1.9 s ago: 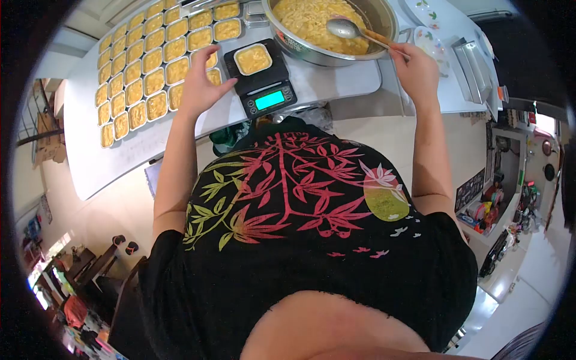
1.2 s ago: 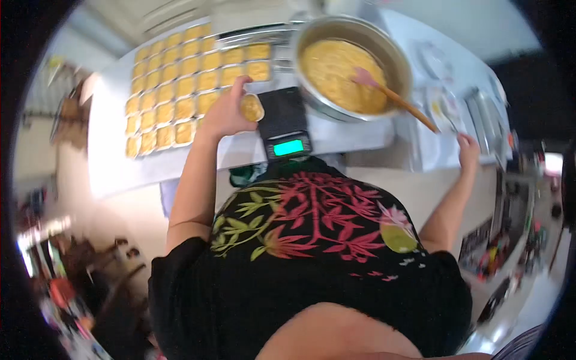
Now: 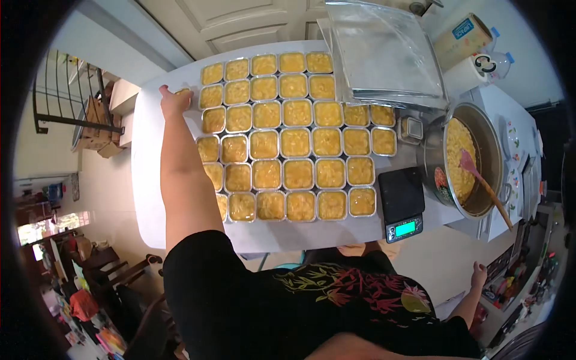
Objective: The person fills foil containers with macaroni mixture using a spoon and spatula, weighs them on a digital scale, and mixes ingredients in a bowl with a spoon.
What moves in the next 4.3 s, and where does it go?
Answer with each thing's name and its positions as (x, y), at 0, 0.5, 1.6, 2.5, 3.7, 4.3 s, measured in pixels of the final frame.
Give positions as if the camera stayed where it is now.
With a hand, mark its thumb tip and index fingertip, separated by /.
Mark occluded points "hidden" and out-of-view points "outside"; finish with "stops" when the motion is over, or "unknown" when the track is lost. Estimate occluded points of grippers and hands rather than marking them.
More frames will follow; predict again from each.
square foil container: (184, 95) (192, 81) stops
metal spoon: (507, 202) (507, 202) (516, 196) (516, 188) (511, 197) (519, 192)
left hand: (190, 93)/(165, 88) (188, 67)/(170, 61) (507, 204)/(503, 193) (507, 193)/(507, 181) stops
right hand: (475, 262)/(481, 265) (491, 260)/(492, 262) (516, 208)/(515, 207) (518, 203)/(516, 198) stops

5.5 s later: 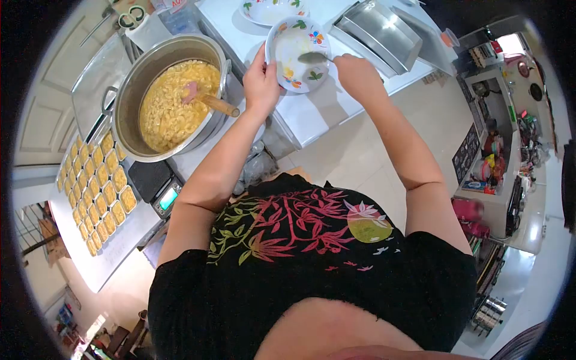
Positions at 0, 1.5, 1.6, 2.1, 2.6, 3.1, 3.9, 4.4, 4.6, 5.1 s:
metal spoon: (325, 58) (305, 58) (288, 64) stops
pink spatula with wooden handle: (210, 100) (210, 100) (210, 100) (210, 100) (210, 100) (210, 100) (210, 100) (201, 95) (193, 74) (155, 103)
white floral bowl: (298, 55) (281, 55) stops
square foil container: hidden hidden hidden hidden (121, 113) (109, 169) (125, 188) (141, 173) (133, 178) (138, 178)
left hand: (275, 62)/(268, 42) (212, 191)/(216, 188) (166, 202)/(168, 203) (132, 133)/(125, 116) (120, 129)/(116, 111) (93, 175)/(109, 163) (123, 184)/(122, 172) (129, 169)/(127, 163) (136, 183)/(120, 170) (149, 191)/(121, 167)
right hand: (345, 69)/(338, 66) (326, 53)/(328, 50) (326, 44)/(331, 41) (244, 97)/(255, 98) (197, 154)/(205, 147) (111, 203)/(106, 191) (127, 202)/(124, 196) (195, 108)/(206, 101) (186, 71)/(196, 70) (151, 94)/(151, 95)

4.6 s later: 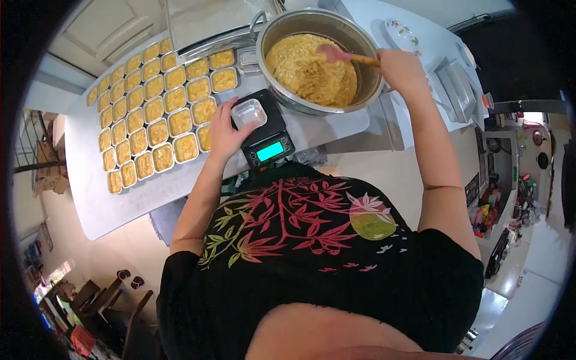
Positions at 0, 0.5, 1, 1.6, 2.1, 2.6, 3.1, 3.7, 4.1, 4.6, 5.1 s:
pink spatula with wooden handle: (362, 59) (315, 58) (347, 40) (370, 58) (372, 60) (358, 79) (361, 93) (369, 92) (389, 70) (380, 64) (377, 64)
square foil container: (248, 114) (254, 117) (254, 116) (254, 116) (254, 116) (252, 117) (234, 104) (252, 65) (310, 51) (327, 46) (321, 48)
left hand: (251, 121)/(237, 99) (259, 135)/(242, 96) (257, 136)/(239, 95) (259, 133)/(240, 94) (251, 136)/(233, 97) (253, 131)/(237, 95) (240, 122)/(207, 76) (256, 87)/(237, 32) (311, 70)/(294, 18) (331, 64)/(293, 11) (325, 66)/(287, 14)
right hand: (384, 61)/(385, 64) (343, 53)/(337, 53) (377, 40)/(371, 40) (393, 55)/(392, 55) (390, 57)/(390, 54) (371, 78)/(374, 75) (376, 96)/(379, 95) (389, 102)/(390, 103) (423, 92)/(425, 95) (414, 96)/(418, 95) (422, 103)/(427, 101)

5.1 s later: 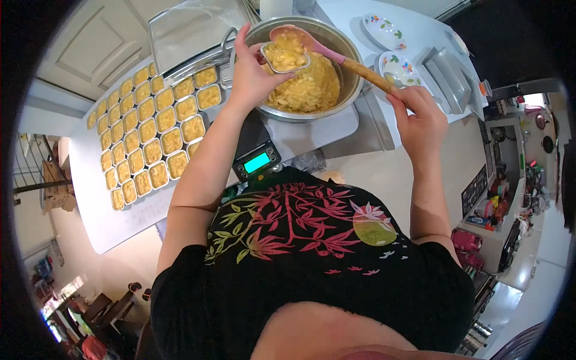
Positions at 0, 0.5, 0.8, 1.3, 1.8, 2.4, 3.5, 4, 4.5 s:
pink spatula with wooden handle: (347, 63) (345, 67) (342, 66) (334, 67) (341, 60) (343, 87) (340, 87) (348, 77) (318, 53)
square foil container: (285, 57) (281, 59) (274, 61) (266, 64) (263, 66) (240, 126) stops
left hand: (293, 74)/(247, 28) (288, 75)/(238, 32) (283, 77)/(229, 35) (277, 80)/(221, 41) (274, 83)/(215, 45) (247, 139)/(211, 111) (221, 185)/(213, 182) (225, 171)/(219, 167) (229, 171)/(225, 169)
right hand: (394, 97)/(399, 93) (393, 101)/(397, 100) (391, 101)/(397, 100) (388, 99)/(392, 97) (389, 98)/(396, 93) (379, 106)/(382, 102) (378, 93)/(384, 86) (376, 75)/(380, 73) (338, 53)/(343, 52)

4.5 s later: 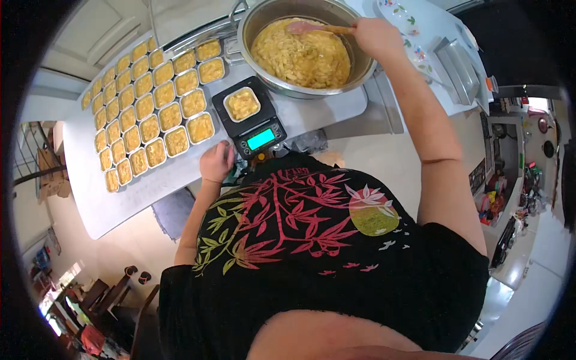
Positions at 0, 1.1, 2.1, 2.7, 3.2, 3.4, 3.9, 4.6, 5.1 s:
pink spatula with wooden handle: (332, 29) (351, 50) (354, 60) (315, 33) (312, 33) (316, 32) (335, 47) (286, 90) (286, 95)
left hand: (231, 148)/(226, 145) (231, 148)/(226, 145) (232, 147)/(226, 144) (232, 148)/(226, 144) (232, 148)/(226, 144) (233, 148)/(226, 144) (240, 125)/(213, 100) (244, 112)/(201, 79) (244, 115)/(199, 83)
right hand: (354, 31)/(358, 30) (380, 45)/(383, 40) (384, 59)/(388, 57) (341, 32)/(346, 31) (337, 34)/(342, 34) (343, 35)/(345, 36) (369, 58)/(371, 58) (345, 101)/(347, 92) (348, 108)/(346, 100)

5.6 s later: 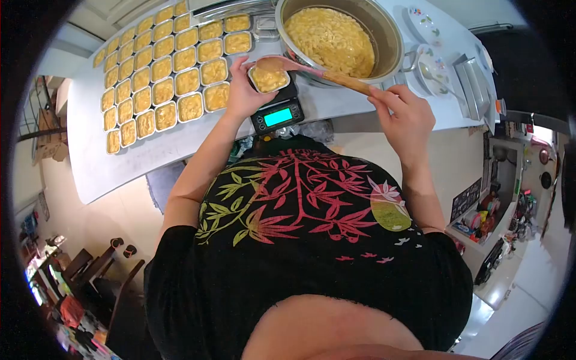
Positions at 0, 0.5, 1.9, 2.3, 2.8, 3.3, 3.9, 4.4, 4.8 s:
pink spatula with wooden handle: (326, 76) (320, 80) (312, 89) (309, 89) (309, 87) (308, 87) (311, 89) (313, 94) (313, 95)
left hand: (278, 90)/(247, 56) (266, 100)/(247, 61) outside (257, 359)/(312, 357) (214, 283)/(236, 278) (155, 132)/(162, 145) (162, 135)/(166, 144) stops
right hand: (374, 98)/(375, 91) (362, 104)/(362, 96) (351, 111)/(353, 105) (348, 110)/(351, 104) (349, 107)/(349, 101) (350, 108)/(350, 102) (350, 110)/(350, 105) (351, 115)/(351, 111) (351, 117)/(352, 112)

